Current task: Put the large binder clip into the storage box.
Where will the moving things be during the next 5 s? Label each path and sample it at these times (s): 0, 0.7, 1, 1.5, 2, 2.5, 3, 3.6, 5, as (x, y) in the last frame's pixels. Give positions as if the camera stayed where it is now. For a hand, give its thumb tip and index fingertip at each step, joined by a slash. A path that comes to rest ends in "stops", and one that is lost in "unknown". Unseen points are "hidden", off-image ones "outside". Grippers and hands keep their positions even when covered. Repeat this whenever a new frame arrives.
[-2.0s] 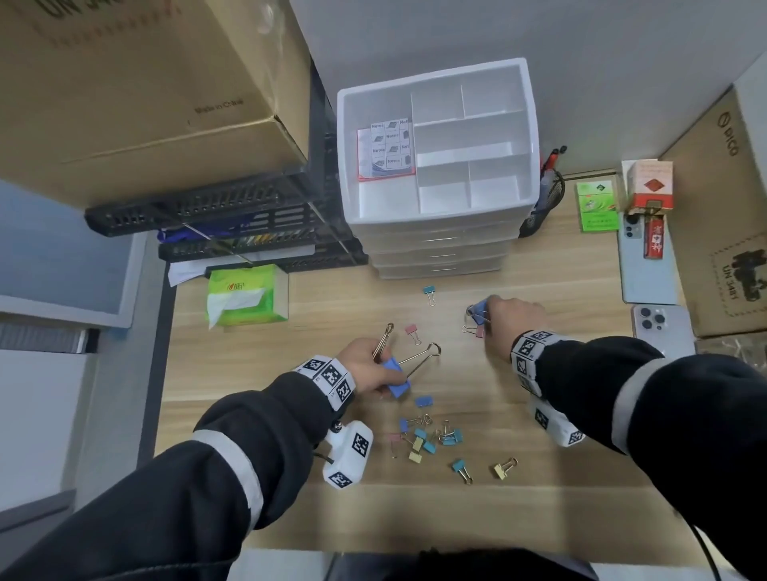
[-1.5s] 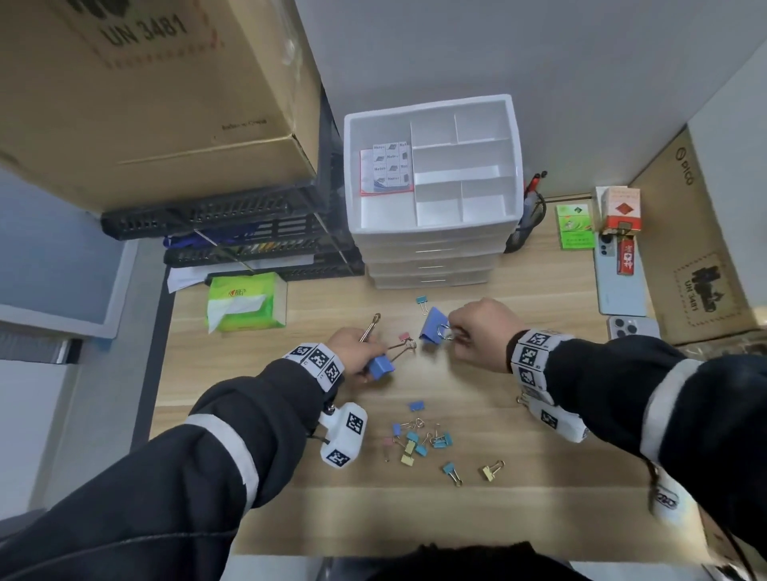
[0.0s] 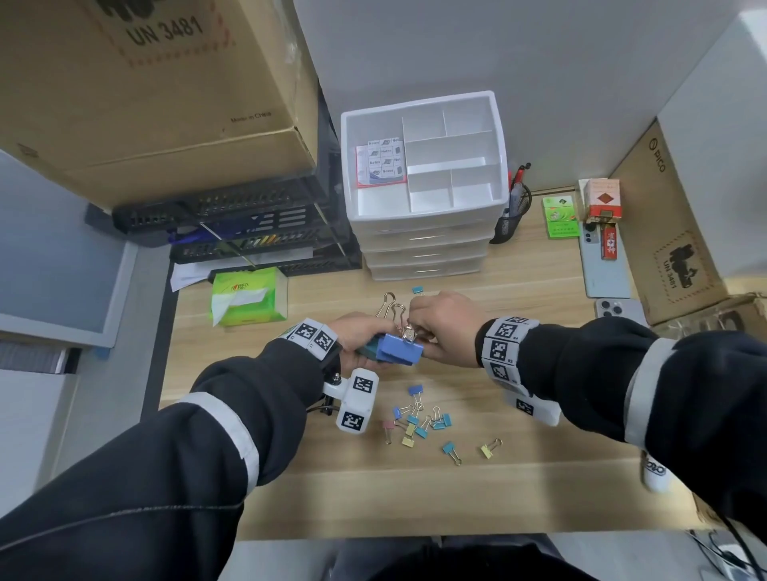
large blue binder clip: (389, 355) (396, 353) (403, 356) (417, 362) (412, 362) (414, 371) (418, 366) (447, 181) (465, 158)
large blue binder clip: (401, 349) (399, 339) (404, 344) (407, 353) (408, 352) (419, 354) (423, 357) (478, 181) (475, 157)
large teal binder clip: (370, 349) (375, 349) hidden hidden hidden hidden hidden hidden (433, 154)
left hand: (398, 339)/(397, 339) (405, 326)/(404, 332) (409, 327)/(409, 337) (414, 344)/(415, 347) (414, 343)/(413, 343) (424, 338)/(422, 346) (421, 341)/(419, 340) (445, 149)/(422, 167) (432, 140)/(438, 120)
right hand: (419, 344)/(427, 340) (425, 323)/(421, 324) (410, 317)/(413, 328) (415, 317)/(416, 322) (419, 315)/(412, 316) (422, 320)/(430, 333) (410, 327)/(428, 335) (458, 131)/(471, 145) (475, 122)/(468, 102)

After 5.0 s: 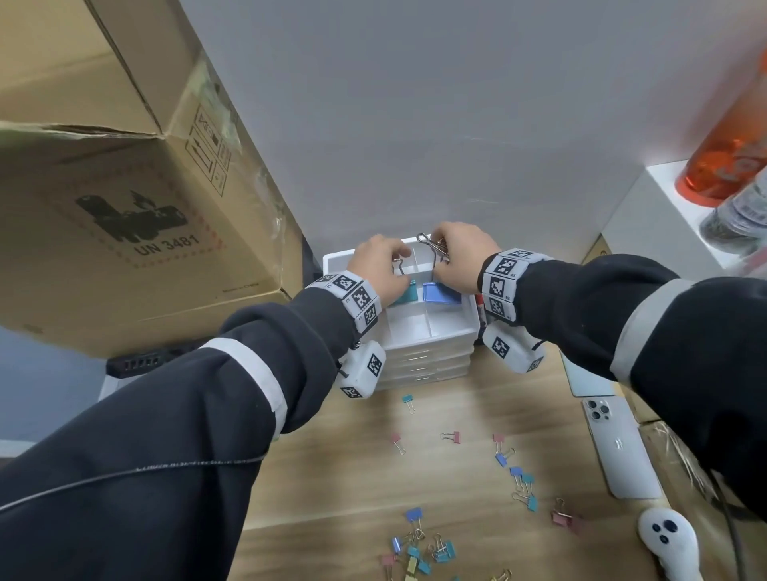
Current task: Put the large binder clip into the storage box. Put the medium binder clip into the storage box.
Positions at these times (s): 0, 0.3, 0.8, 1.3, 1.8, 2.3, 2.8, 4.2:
large teal binder clip: hidden hidden hidden hidden (437, 259) (390, 286) (401, 290) (400, 287)
left hand: (405, 277)/(409, 257) (409, 275)/(416, 263) (413, 273)/(405, 258) (399, 270)/(394, 258) (394, 259)/(393, 260) (357, 291)/(372, 289) (360, 313)/(365, 311) (390, 520)/(388, 515)
right hand: (441, 262)/(434, 242) (443, 249)/(433, 239) (432, 264)/(432, 245) (436, 278)/(434, 255) (429, 213)/(428, 237) (394, 269)/(387, 273) (402, 275)/(396, 287) (510, 465)/(522, 462)

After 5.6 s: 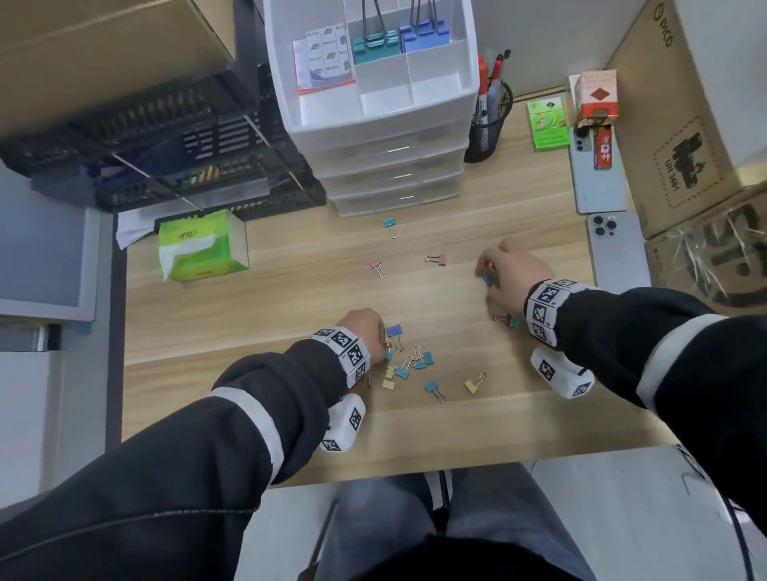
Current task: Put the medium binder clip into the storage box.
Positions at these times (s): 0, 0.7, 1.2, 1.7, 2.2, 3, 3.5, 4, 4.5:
bunch of small blue binder clips: hidden hidden hidden hidden hidden hidden hidden (393, 314) (445, 280)
left hand: (375, 350)/(379, 354) (386, 319)/(387, 322) (394, 328)/(389, 323) (403, 327)/(380, 331) (388, 313)/(378, 322) (377, 319)/(381, 318) (369, 332)/(363, 308) (399, 323)/(389, 315) (447, 291)/(445, 272)
right hand: (496, 281)/(485, 275) (471, 283)/(471, 285) (485, 266)/(491, 281) (490, 257)/(494, 275) (489, 259)/(489, 276) (479, 267)/(480, 285) (478, 273)/(479, 291) (477, 289)/(476, 295) (441, 264)/(431, 269)

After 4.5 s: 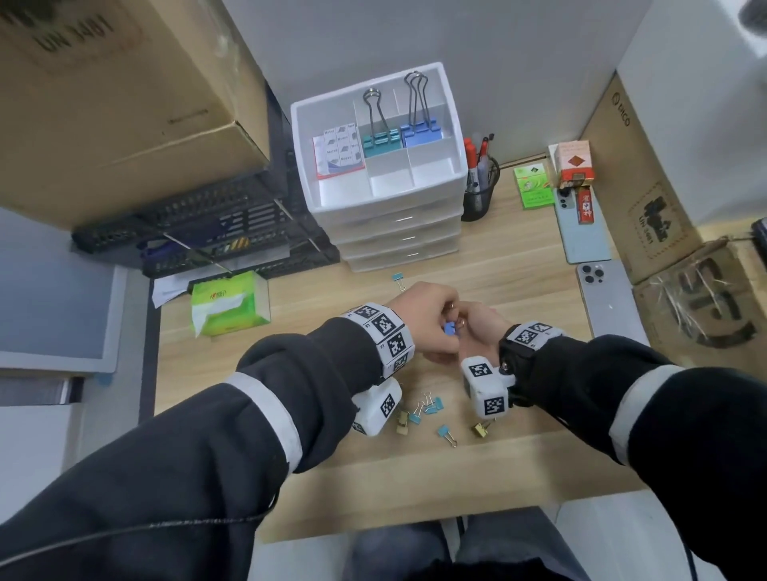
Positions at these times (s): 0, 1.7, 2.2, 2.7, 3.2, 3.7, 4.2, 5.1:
bunch of small blue binder clips: (449, 328) hidden (389, 177) stops
left hand: (451, 340)/(448, 323) (315, 220)/(312, 202) (354, 316)/(343, 324) (407, 403)/(392, 404) (403, 408)/(395, 396) (388, 375)/(395, 383) (420, 416)/(407, 396) (422, 408)/(405, 410)

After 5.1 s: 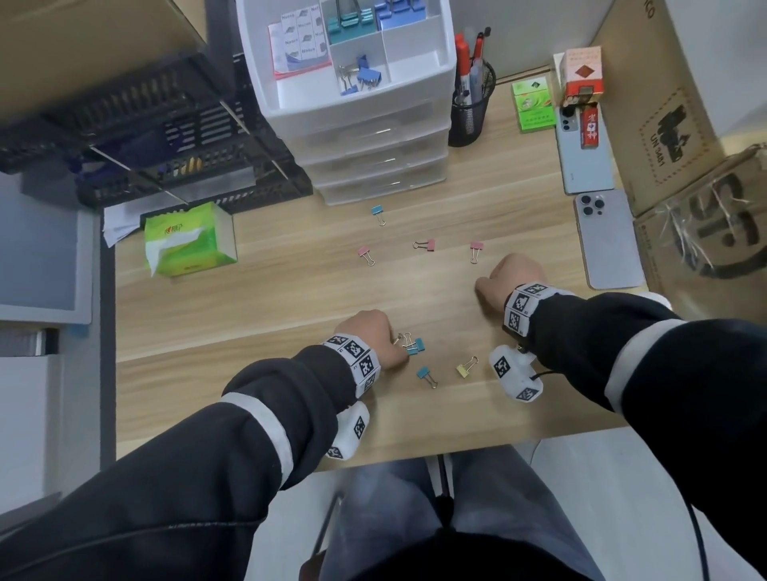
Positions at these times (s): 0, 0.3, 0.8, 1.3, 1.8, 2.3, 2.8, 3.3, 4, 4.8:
bunch of small teal binder clips: hidden hidden (462, 308) (469, 317) (476, 326) (483, 335) hidden hidden (430, 330) (432, 274)
left hand: (401, 350)/(382, 352) (388, 323)/(381, 345) (373, 335)/(382, 339) (375, 336)/(375, 337) (393, 349)/(412, 327) (412, 351)/(414, 341) (390, 330)/(377, 349) (360, 336)/(352, 350) (401, 268)/(413, 263) (415, 205)/(421, 202)
right hand: (485, 284)/(497, 291) (489, 292)/(500, 295) (455, 299)/(451, 303) (423, 358)/(420, 337) (446, 324)/(452, 337) (467, 329)/(468, 344) (429, 352)/(442, 358) (422, 385)/(435, 375) (416, 305)/(406, 321) (411, 242)/(403, 249)

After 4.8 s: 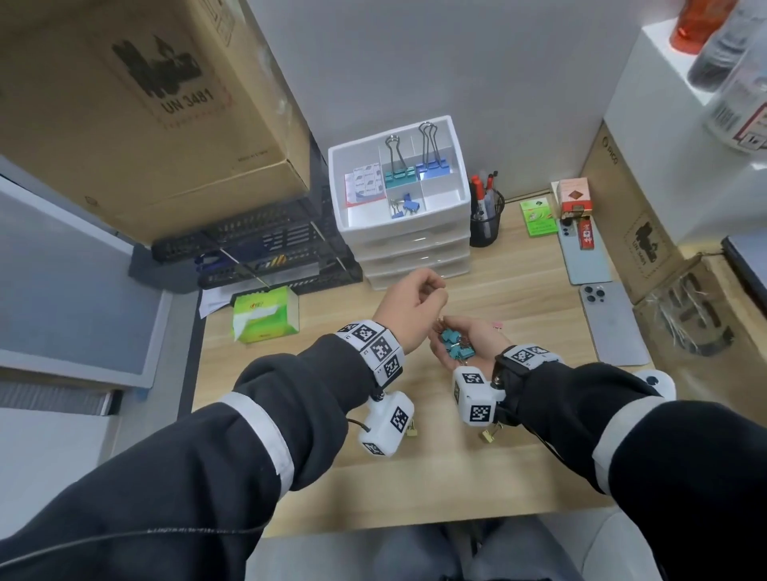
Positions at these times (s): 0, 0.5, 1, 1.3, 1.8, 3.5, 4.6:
bunch of small teal binder clips: (457, 344) (493, 345) (566, 358) (590, 348) (556, 347) (447, 233) hidden
left hand: (442, 291)/(447, 290) (371, 331)/(369, 337) (417, 307)/(420, 294) (421, 309)/(422, 301) (418, 309)/(419, 300) (353, 176)/(349, 189) (351, 191)/(343, 183)
right hand: (440, 318)/(434, 323) (476, 328)/(490, 340) (552, 341)/(565, 347) (583, 334)/(592, 341) (546, 331)/(555, 338) (434, 206)/(433, 228) (393, 134)/(393, 135)

